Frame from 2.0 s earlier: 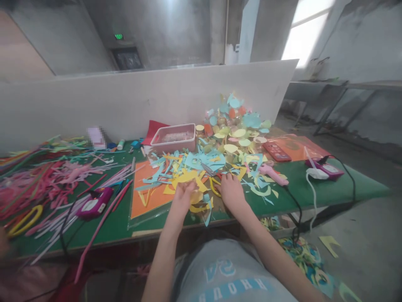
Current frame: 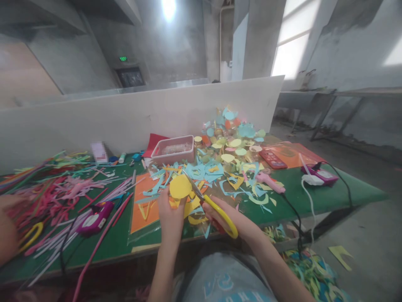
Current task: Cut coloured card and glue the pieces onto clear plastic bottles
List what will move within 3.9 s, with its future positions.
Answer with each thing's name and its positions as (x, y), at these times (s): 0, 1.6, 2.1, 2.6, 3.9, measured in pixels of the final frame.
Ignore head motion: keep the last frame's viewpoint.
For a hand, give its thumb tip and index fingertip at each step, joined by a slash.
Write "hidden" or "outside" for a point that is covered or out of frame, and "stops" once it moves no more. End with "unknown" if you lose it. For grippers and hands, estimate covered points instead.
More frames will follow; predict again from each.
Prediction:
yellow-handled scissors: (214, 208) (214, 209) (214, 207) (213, 206) (193, 183)
left hand: (185, 193)/(174, 188) (185, 195)/(176, 185) (185, 195)/(177, 185) (187, 193)/(183, 188) unknown

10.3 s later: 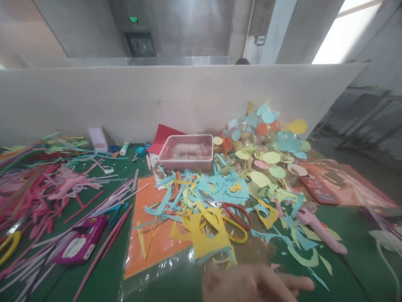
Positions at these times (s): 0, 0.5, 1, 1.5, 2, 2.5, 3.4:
yellow card offcut with hole: (209, 235) (209, 235) (202, 232) (230, 233) (285, 229) hidden hidden

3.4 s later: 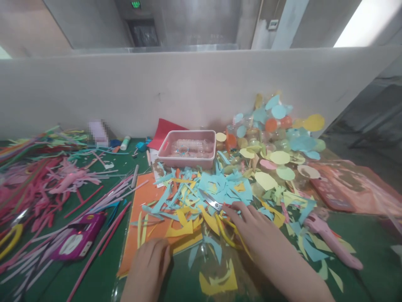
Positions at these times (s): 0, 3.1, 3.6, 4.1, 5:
orange card sheet: (154, 225) (202, 202) (191, 230) (196, 229) (191, 216)
left hand: (167, 254)/(170, 248) (155, 239)/(168, 226) unknown
right hand: (257, 236)/(225, 212) (271, 299)/(254, 246) (238, 262)/(228, 254) (210, 300)/(209, 286) (235, 257)/(230, 260)

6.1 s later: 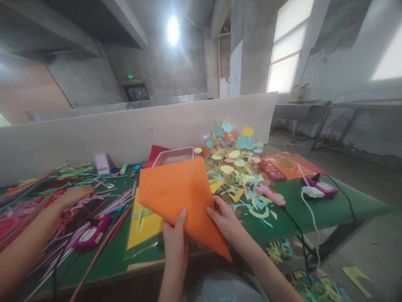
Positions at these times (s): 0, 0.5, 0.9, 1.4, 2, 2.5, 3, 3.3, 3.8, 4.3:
orange card sheet: (182, 197) (184, 198) (184, 197) (184, 198) (187, 195) (188, 197) (186, 187) (202, 188) (182, 184) (131, 191)
left hand: (185, 208)/(178, 203) (186, 208)/(175, 203) (188, 209)/(174, 202) (186, 208)/(174, 202) (172, 207)/(172, 204) (176, 211)/(173, 208) (177, 206)/(173, 200) (198, 208)/(191, 202) (188, 207)/(183, 202) (149, 208)/(142, 207)
right hand: (204, 208)/(203, 203) (206, 204)/(203, 208) (204, 206)/(201, 208) (203, 207)/(201, 209) (208, 203)/(204, 204) (213, 198)/(210, 205) (193, 224)/(190, 219) (199, 213)/(195, 208) (208, 204)/(208, 219) (262, 180)/(261, 191)

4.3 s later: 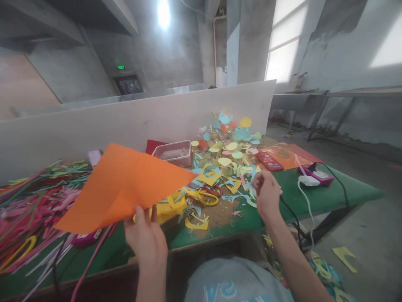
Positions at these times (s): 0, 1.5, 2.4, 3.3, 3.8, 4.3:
orange card sheet: (124, 186) (166, 183) (167, 197) (166, 199) (160, 197) (162, 196)
left hand: (145, 202)/(137, 202) (168, 200)/(162, 199) (170, 200)/(161, 194) (171, 201)/(162, 195) (166, 199)/(158, 192) (201, 201)/(202, 200)
right hand: (259, 171)/(258, 182) (220, 188)/(210, 189) (205, 195)/(201, 213) (210, 192)/(204, 213) (207, 196)/(205, 216) (203, 198)/(201, 214)

